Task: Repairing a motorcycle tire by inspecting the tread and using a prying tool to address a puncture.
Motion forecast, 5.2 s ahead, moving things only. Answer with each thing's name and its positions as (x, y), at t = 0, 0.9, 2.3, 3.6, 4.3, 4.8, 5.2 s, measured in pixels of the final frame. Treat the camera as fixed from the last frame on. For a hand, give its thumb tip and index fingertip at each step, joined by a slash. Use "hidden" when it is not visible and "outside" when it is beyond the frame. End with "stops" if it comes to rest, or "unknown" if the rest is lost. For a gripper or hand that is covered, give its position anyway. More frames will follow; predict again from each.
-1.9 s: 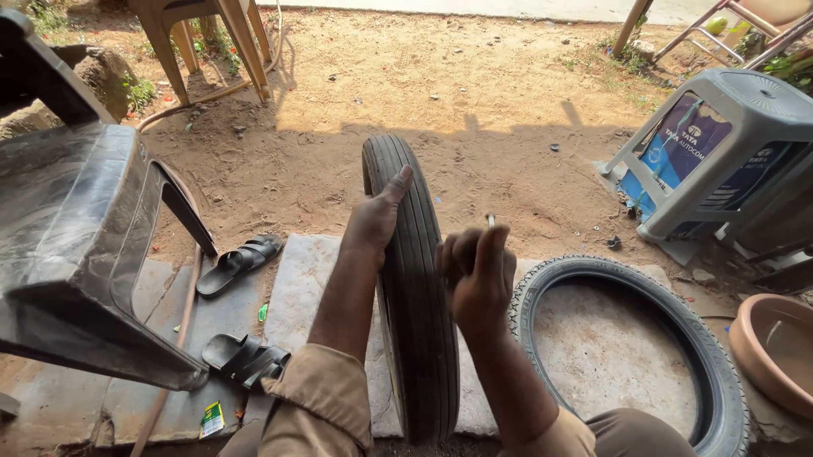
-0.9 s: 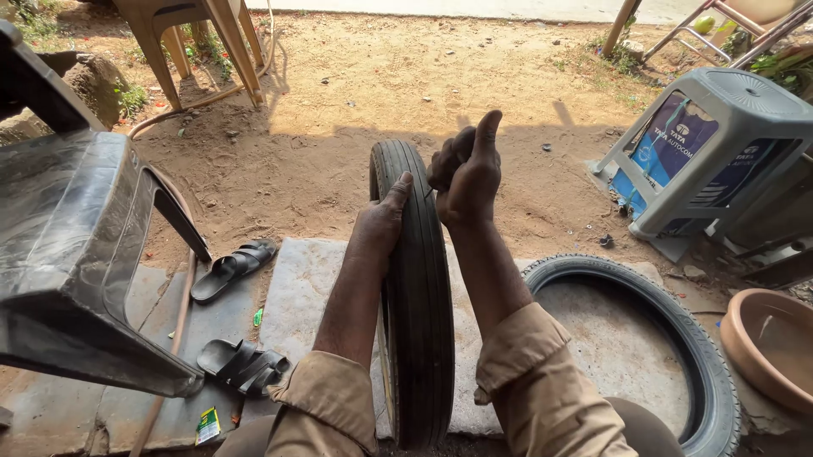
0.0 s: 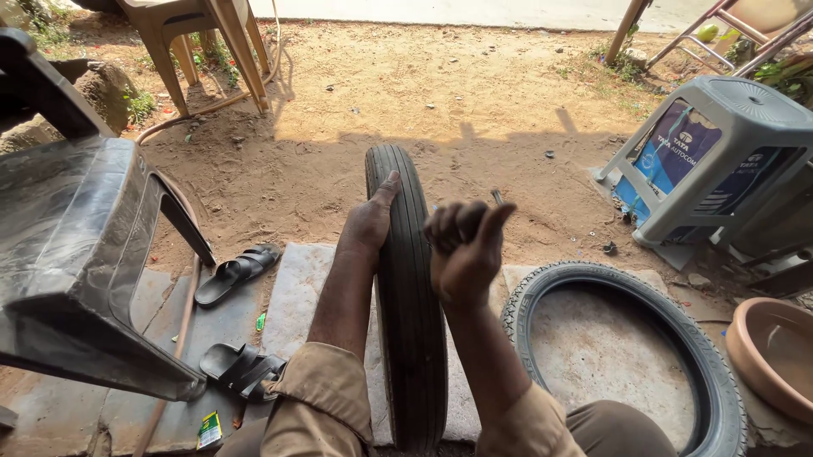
worn black ribbed motorcycle tire: (409, 292) (413, 295) (419, 299) (402, 287) (412, 293) (425, 293) (434, 311)
small metal prying tool: (473, 216) (485, 272) (433, 303) (474, 277) (415, 256) (452, 338) (483, 265)
left hand: (394, 172)/(405, 195) (402, 180)/(410, 204) (410, 195)/(424, 212) (383, 165)/(393, 187) (401, 172)/(413, 193) (405, 218)/(408, 228) (424, 277)/(442, 288)
right hand: (517, 210)/(471, 239) (536, 268)/(488, 299) (438, 314)/(431, 334) (513, 285)/(462, 301) (421, 261)/(402, 259) (477, 345)/(451, 352) (525, 264)/(489, 300)

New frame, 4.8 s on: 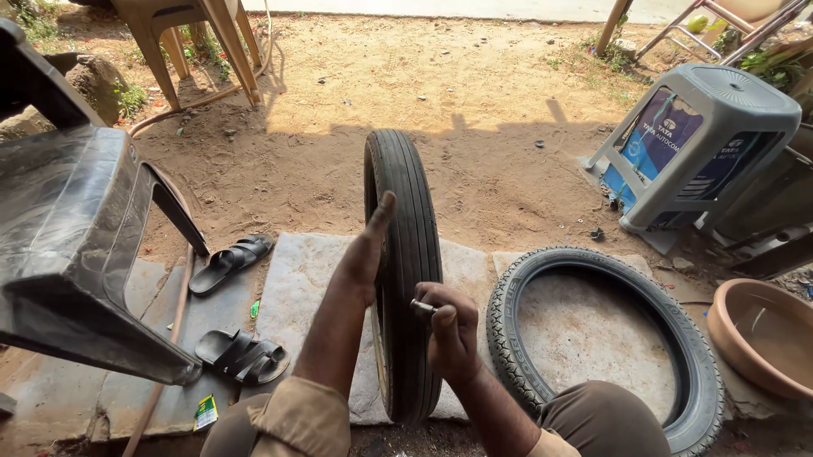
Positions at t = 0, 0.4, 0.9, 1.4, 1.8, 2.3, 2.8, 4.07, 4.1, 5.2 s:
worn black ribbed motorcycle tire: (406, 273) (412, 286) (410, 305) (406, 304) (382, 298) (381, 297) (403, 299) (385, 288) (385, 288) (412, 301)
small metal prying tool: (427, 308) (455, 238) (458, 246) (406, 203) (387, 277) (443, 243) (434, 167) (390, 281) (390, 313) (453, 184)
left hand: (384, 199)/(391, 212) (401, 252)/(421, 265) (396, 238)/(414, 260) (393, 214)/(410, 245) (361, 211)/(381, 228) (347, 195)/(371, 205) (379, 193)/(397, 214) (368, 183)/(386, 202) (368, 183)/(384, 203) (396, 232)/(419, 256)
right hand: (449, 312)/(428, 324) (492, 234)/(462, 272) (505, 240)/(470, 276) (412, 191)/(408, 223) (393, 281)/(389, 321) (490, 241)/(445, 272) (481, 118)/(457, 161) (395, 280)/(396, 298) (396, 322)/(400, 333) (491, 152)/(462, 199)

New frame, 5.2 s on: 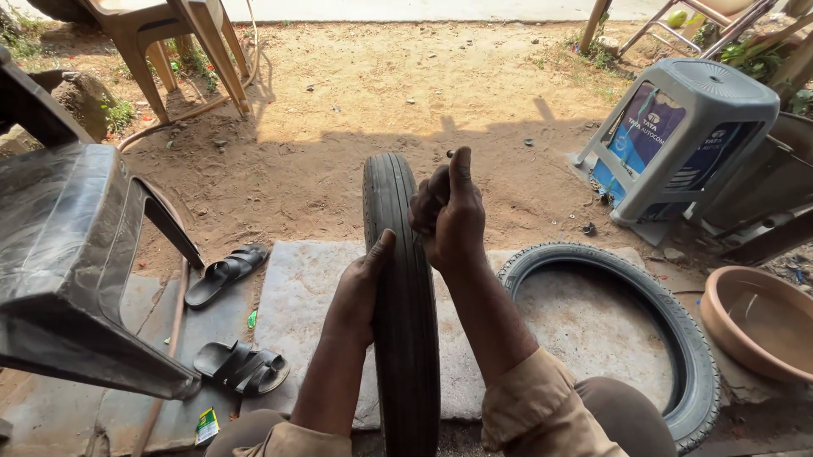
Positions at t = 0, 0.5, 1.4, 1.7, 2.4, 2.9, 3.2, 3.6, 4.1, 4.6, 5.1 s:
worn black ribbed motorcycle tire: (404, 302) (378, 299) (401, 294) (402, 302) (394, 303) (391, 296) (400, 284) (409, 308) (395, 308) (411, 310) (409, 305)
small metal prying tool: (438, 185) (424, 330) (376, 382) (409, 169) (414, 291) (460, 346) (467, 259) (475, 228) (443, 346) (451, 159) (464, 252)
left hand: (385, 235)/(409, 258) (351, 222)/(379, 238) (387, 230)/(407, 246) (382, 231)/(403, 252) (373, 230)/(401, 246) (359, 218)/(387, 234) (368, 229)/(405, 240) (397, 247)/(410, 269) (372, 239)/(402, 260) (398, 253)/(418, 276) (398, 241)/(418, 271)
right hand: (473, 154)/(448, 200) (455, 335)/(427, 368) (372, 387)/(402, 387) (425, 127)/(416, 178) (429, 295)/(423, 327) (488, 350)/(454, 367) (507, 250)/(469, 287) (523, 212)/(482, 254) (476, 344)/(448, 371) (497, 123)/(467, 170) (505, 253)/(461, 282)

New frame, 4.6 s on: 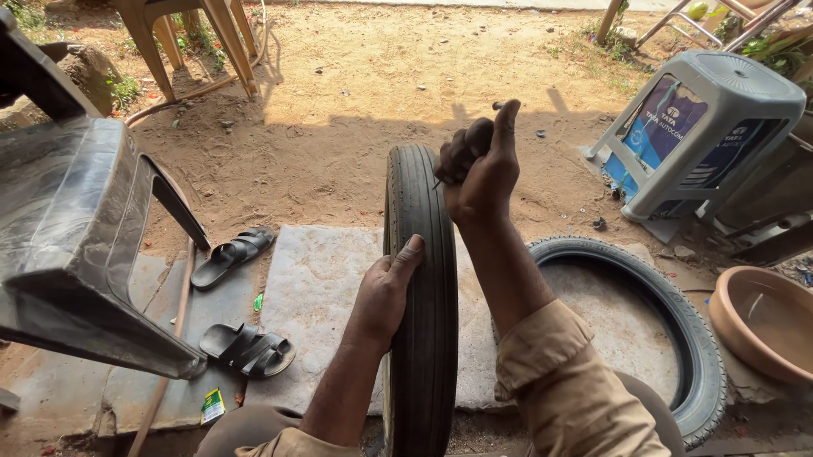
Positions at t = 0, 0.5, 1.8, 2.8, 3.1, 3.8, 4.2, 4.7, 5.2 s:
worn black ribbed motorcycle tire: (422, 298) (420, 293) (423, 293) (410, 289) (407, 288) (404, 289) (407, 282) (403, 271) (411, 284)
small metal prying tool: (470, 142) (484, 241) (447, 154) (452, 201) (477, 304) (458, 208) (431, 166) (468, 298) (459, 205)
left hand: (410, 240)/(429, 264) (411, 227)/(429, 259) (408, 229)/(431, 257) (388, 216)/(416, 242) (383, 212)/(412, 232) (378, 209)/(409, 224) (385, 194)/(409, 224) (375, 166)/(390, 184) (404, 250)/(423, 264)
right hand: (522, 105)/(487, 155) (528, 243)/(479, 272) (480, 123)/(458, 177) (496, 195)/(455, 233) (525, 303)/(487, 342) (499, 190)/(467, 241) (467, 155)/(439, 196) (497, 302)/(460, 327) (494, 187)/(464, 232)

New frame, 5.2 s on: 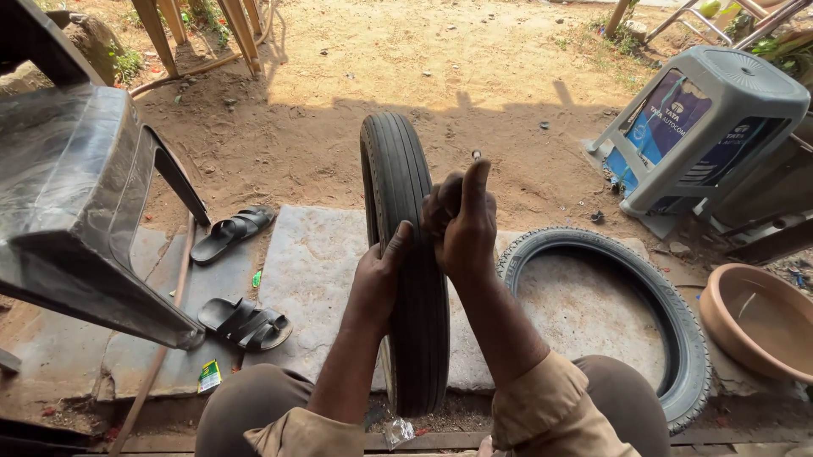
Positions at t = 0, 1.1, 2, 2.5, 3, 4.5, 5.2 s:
worn black ribbed motorcycle tire: (409, 264) (417, 276) (412, 252) (411, 276) (405, 272) (388, 255) (385, 243)
small metal prying tool: (457, 185) (439, 133) (476, 208) (437, 139) (411, 204) (439, 324) (477, 265)
left hand: (403, 229)/(422, 246) (406, 202)/(425, 226) (410, 238)/(426, 254) (394, 187)/(417, 219) (388, 187)/(414, 205) (359, 144)/(377, 162) (380, 210)/(377, 206)
right hand: (491, 168)/(461, 213) (470, 93)/(449, 145) (509, 200)/(469, 235) (467, 104)/(445, 155) (418, 206)/(417, 247) (462, 325)/(460, 360) (476, 273)/(466, 283)

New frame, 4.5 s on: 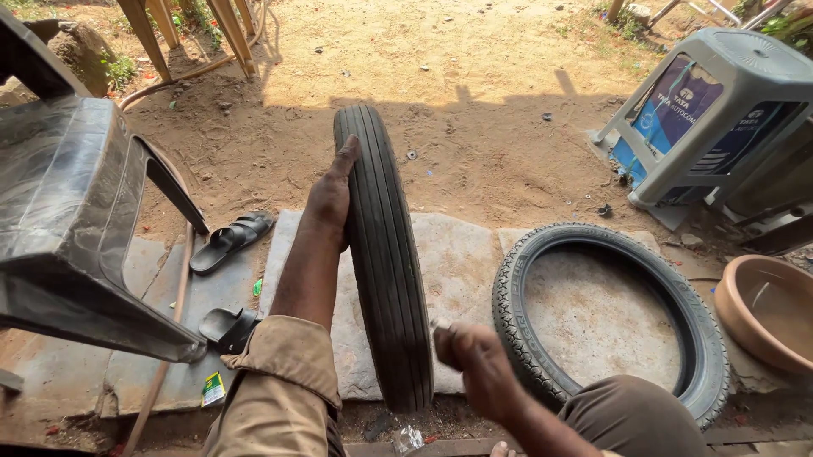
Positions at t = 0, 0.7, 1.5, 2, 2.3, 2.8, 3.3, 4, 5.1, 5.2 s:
worn black ribbed motorcycle tire: (385, 256) (381, 247) (392, 262) (376, 279) (378, 249) (376, 228) (375, 216) (365, 236) stops
small metal prying tool: (441, 330) (480, 263) (484, 274) (466, 299) (459, 311) (474, 300) (528, 254) (504, 258) (501, 270) (501, 271)
left hand: (350, 140)/(371, 158) (374, 213)/(372, 205) (365, 231)/(396, 253) (339, 206)/(371, 223) (343, 130)/(353, 150) (322, 108)/(336, 128) (301, 100)/(312, 124) (290, 113)/(308, 137) (332, 131)/(338, 155) (330, 130)/(338, 154)
right hand: (465, 332)/(464, 367) (479, 272)/(469, 282) (484, 279)/(477, 288) (461, 311)/(468, 310) (457, 325)/(462, 321) (472, 314)/(476, 312) (521, 267)/(522, 267) (496, 271)/(497, 271) (494, 288)/(497, 285) (493, 288)/(496, 285)

